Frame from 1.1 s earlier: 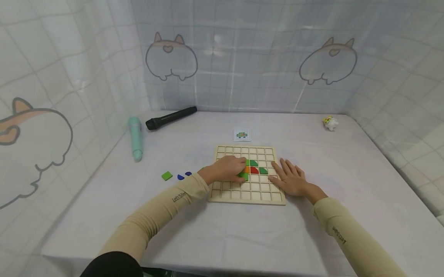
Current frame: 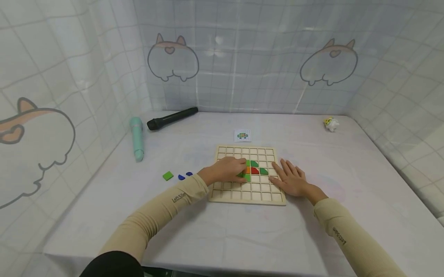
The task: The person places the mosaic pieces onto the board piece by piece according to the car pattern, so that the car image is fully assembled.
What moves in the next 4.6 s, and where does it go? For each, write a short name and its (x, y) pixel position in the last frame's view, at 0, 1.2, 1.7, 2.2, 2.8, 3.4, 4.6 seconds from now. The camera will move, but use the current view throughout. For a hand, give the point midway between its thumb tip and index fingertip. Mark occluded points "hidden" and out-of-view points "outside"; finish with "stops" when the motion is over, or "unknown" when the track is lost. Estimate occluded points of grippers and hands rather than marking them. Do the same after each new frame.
light green square tile: (168, 176) (168, 175) (169, 175) (173, 171) (215, 164) (254, 177) (256, 178)
left hand: (238, 180) (160, 178) (159, 179) (162, 175) (206, 168) (245, 178) (209, 166)

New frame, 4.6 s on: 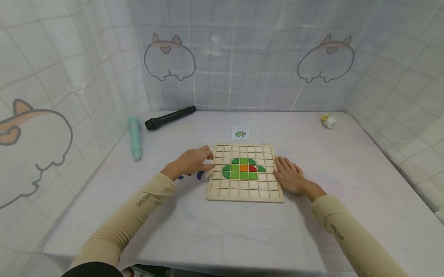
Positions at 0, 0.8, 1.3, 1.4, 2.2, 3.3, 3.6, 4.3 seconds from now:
dark green quarter-circle tile: (198, 168) (198, 168) (198, 168) (198, 168) (198, 166) (248, 170) (262, 175) (263, 175)
left hand: (207, 164) (195, 172) (186, 165) (186, 164) (191, 170) (240, 173) (255, 176) (257, 175)

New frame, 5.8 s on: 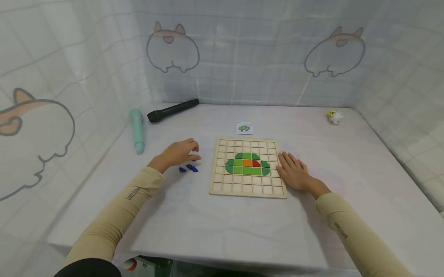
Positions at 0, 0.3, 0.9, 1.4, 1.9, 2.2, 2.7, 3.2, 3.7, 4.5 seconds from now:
blue semicircle tile: hidden (196, 158) (197, 157) (222, 167) (238, 177) stops
left hand: (191, 157) (187, 161) (187, 159) (213, 168) (231, 177) (231, 176) (232, 176) (199, 159) (176, 169) (177, 176)

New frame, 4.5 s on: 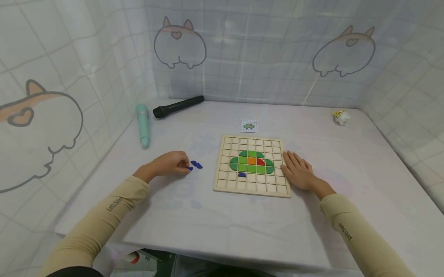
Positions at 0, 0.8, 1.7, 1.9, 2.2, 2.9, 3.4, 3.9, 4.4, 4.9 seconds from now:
blue semicircle tile: (190, 168) (239, 176) (242, 178) stops
blue semicircle tile: (194, 163) (194, 163) (194, 163) (194, 163) (194, 163) (194, 162) (196, 161) (228, 159) (258, 176) (262, 177)
left hand: (181, 172) (229, 179) (231, 176) (215, 167) (190, 161) (187, 165) (188, 164) (221, 162) (250, 177) (253, 178)

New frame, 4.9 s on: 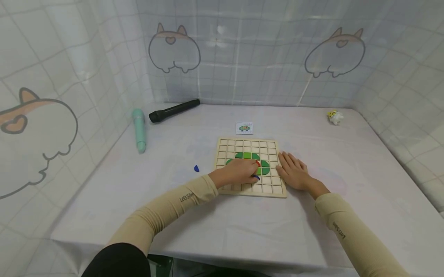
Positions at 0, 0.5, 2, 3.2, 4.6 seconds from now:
blue semicircle tile: (196, 168) (196, 168) (199, 172) (204, 168) (258, 180)
left hand: (248, 179) (246, 179) (190, 173) (195, 172) (249, 183)

